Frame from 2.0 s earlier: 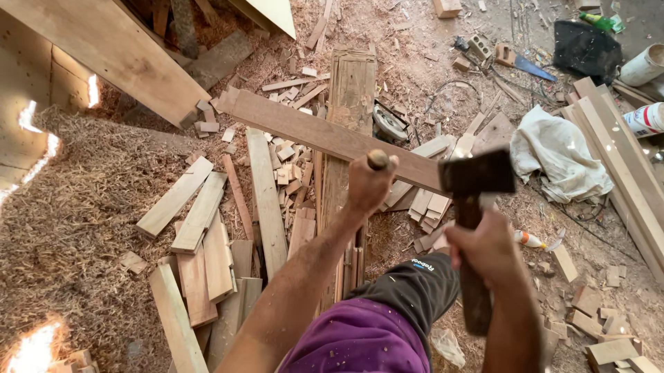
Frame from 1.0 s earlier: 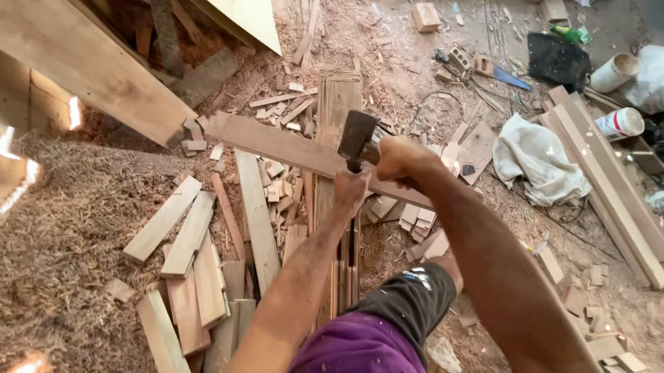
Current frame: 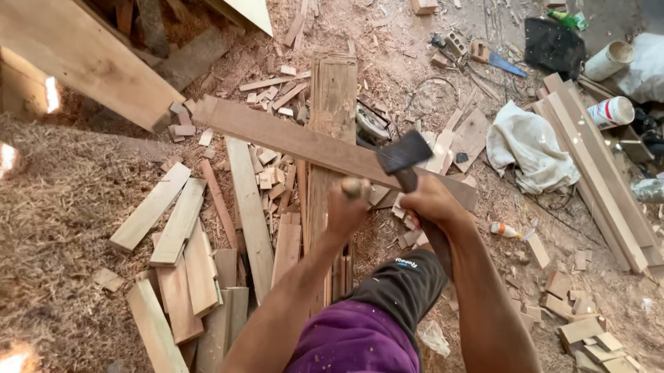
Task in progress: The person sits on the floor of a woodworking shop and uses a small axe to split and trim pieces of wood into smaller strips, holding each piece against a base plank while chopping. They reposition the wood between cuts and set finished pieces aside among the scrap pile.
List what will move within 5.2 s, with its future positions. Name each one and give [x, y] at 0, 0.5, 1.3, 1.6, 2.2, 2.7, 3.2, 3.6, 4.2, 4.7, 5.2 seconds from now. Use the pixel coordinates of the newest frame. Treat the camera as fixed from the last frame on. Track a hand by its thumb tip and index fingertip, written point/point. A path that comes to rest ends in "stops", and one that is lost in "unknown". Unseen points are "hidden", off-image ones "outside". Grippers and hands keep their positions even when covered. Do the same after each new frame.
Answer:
small axe with wooden handle: [409, 178] [428, 296] [440, 261] [429, 125] [354, 139] [425, 216] [439, 320] [435, 309] [364, 235] [389, 227] [380, 229]
chisel with brown wooden handle: [351, 191] [315, 155] [326, 192] [336, 155] [334, 161] [340, 172] [309, 194] [308, 221] [342, 232] [350, 227] [349, 237]
left hand: [370, 175]/[369, 189] [345, 142]/[340, 165] [343, 177]/[341, 197] [353, 148]/[354, 161] [351, 154]/[352, 162] [352, 163]/[355, 168] [332, 180]/[330, 200] [332, 206]/[328, 224] [367, 221]/[368, 228] [373, 226]/[368, 236] [378, 237]/[368, 244]
right hand: [402, 207]/[404, 201] [413, 311]/[419, 312] [418, 278]/[426, 269] [404, 168]/[415, 155] [370, 170]/[368, 165] [412, 243]/[420, 244] [420, 337]/[426, 345] [414, 327]/[419, 327] [380, 269]/[387, 248] [405, 258]/[416, 252] [395, 265]/[400, 262]

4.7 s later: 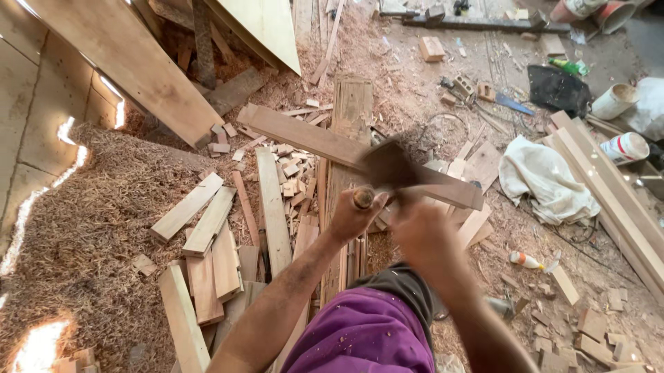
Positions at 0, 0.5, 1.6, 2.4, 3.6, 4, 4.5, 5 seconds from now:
small axe with wooden handle: [394, 178] [387, 186] [369, 227] [422, 274] [422, 262] [463, 217] [399, 158] [387, 112]
chisel with brown wooden handle: [362, 199] [360, 204] hidden [358, 269] [377, 180] [365, 186] [355, 139] [356, 139]
left hand: [382, 197]/[378, 207] [388, 206]/[379, 213] [381, 223]/[379, 228] [376, 265]/[360, 275] [391, 180]/[382, 193] [381, 182]/[374, 195] [375, 138]/[375, 147] [375, 147]/[371, 158]
right hand: [409, 204]/[419, 201] [401, 217]/[405, 217] [389, 249]/[396, 234] [410, 295]/[415, 305] [409, 281]/[415, 284] [435, 238]/[444, 239] [393, 182]/[406, 164] [380, 146]/[388, 143]

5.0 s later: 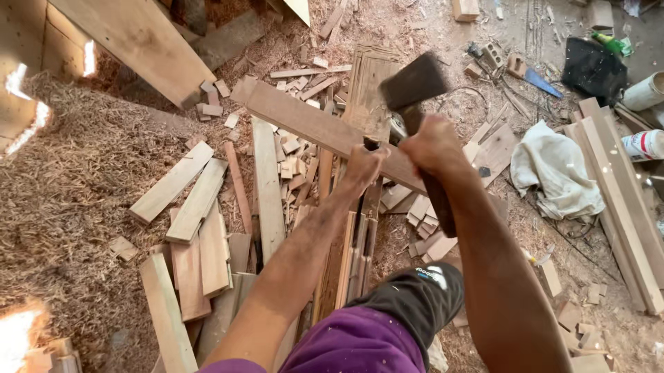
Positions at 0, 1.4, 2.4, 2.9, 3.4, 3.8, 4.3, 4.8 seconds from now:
small axe with wooden handle: [414, 114] [407, 328] [405, 318] [393, 324] [382, 330] [374, 326] [431, 349] [472, 331]
chisel with brown wooden handle: [370, 146] [369, 266] [261, 270] [263, 268] [265, 266] [265, 266] hidden hidden
chisel with gray-capped handle: hidden hidden hidden [250, 229] [253, 224] [250, 202] [378, 214] [390, 226]
left hand: [390, 148]/[384, 162] [364, 268]/[343, 270] [277, 257]/[265, 263] [263, 218]/[250, 214] [266, 219]/[253, 219] [286, 197]/[279, 201] [405, 217]/[385, 223] [412, 239]/[390, 238]
right hand: [398, 157]/[409, 152] [387, 362]/[391, 349] [356, 362]/[370, 338] unknown

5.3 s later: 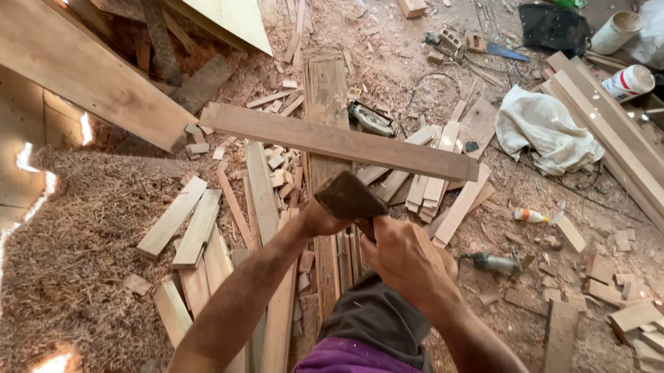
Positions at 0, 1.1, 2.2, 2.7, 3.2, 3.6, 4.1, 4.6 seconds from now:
small axe with wooden handle: [357, 210] [388, 199] [353, 214] [406, 207] [353, 215] [340, 219] [406, 210] [371, 209]
chisel with gray-capped handle: hidden [337, 191] hidden [353, 195] [350, 198] [347, 200] [344, 203] [321, 169]
left hand: [365, 215]/[375, 206] [363, 195]/[368, 187] [347, 200]/[353, 187] [384, 201]/[386, 196] [369, 221]/[375, 207] [360, 221]/[359, 211] [361, 204]/[355, 211] [353, 177]/[351, 179]
right hand: [365, 235]/[369, 210] [376, 225]/[383, 204] [358, 246]/[374, 232] [393, 238]/[403, 221] [359, 235]/[371, 223] [356, 237]/[362, 214] [396, 238]/[405, 216] [371, 236]/[380, 223]

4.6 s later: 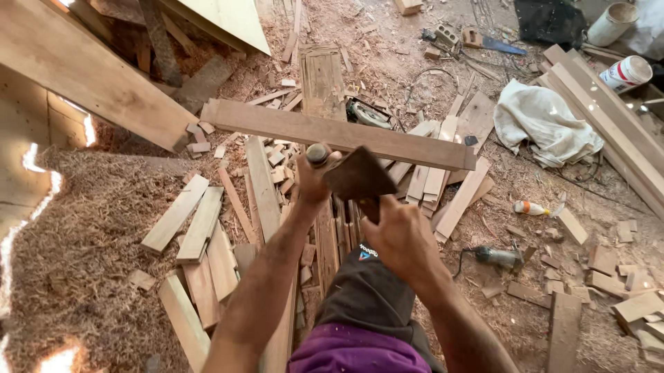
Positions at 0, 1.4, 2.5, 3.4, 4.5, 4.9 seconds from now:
small axe with wooden handle: [365, 192] [378, 184] [394, 198] [415, 196] [372, 166] [369, 168]
chisel with gray-capped handle: [317, 157] [319, 147] [299, 128] [335, 161] [344, 172] [334, 166]
left hand: [349, 165]/[347, 167] [341, 132]/[339, 144] [322, 112]/[319, 120] [356, 158]/[344, 166] [361, 169]/[360, 164] [362, 164]/[359, 153]
right hand: [366, 218]/[375, 206] [372, 208]/[380, 194] [377, 221]/[385, 211] [390, 214]/[401, 214] [360, 195]/[374, 182] [368, 202]/[382, 182]

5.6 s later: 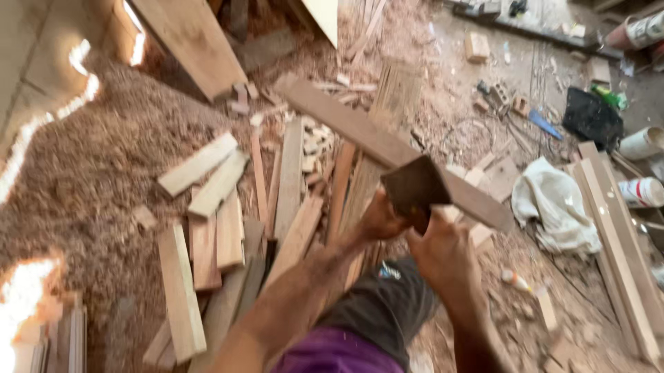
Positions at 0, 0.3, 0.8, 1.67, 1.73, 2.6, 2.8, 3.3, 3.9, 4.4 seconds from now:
small axe with wooden handle: [418, 202] [444, 218] [470, 241] [464, 239] [475, 240] [433, 200] [437, 217] [462, 267] [450, 279] [459, 311]
chisel with gray-capped handle: [403, 203] [404, 209] [394, 169] [406, 187] [409, 191] [408, 163] [408, 157] [397, 203] [399, 158] [418, 175]
left hand: [421, 213]/[425, 198] [423, 219]/[422, 210] [416, 180]/[407, 188] [425, 186]/[414, 191] [425, 190]/[414, 195] [431, 193]/[430, 186] [428, 169]/[424, 170] [418, 204]/[401, 211] [425, 169]/[414, 172] [445, 186]/[435, 180]
right hand: [408, 229]/[422, 209] [423, 235]/[438, 232] [444, 257]/[457, 246] [438, 257]/[456, 245] [444, 252]/[461, 239] [419, 225]/[433, 228] [424, 241]/[433, 239] [437, 274]/[444, 278] [426, 293]/[438, 285] [432, 321]/[436, 325]

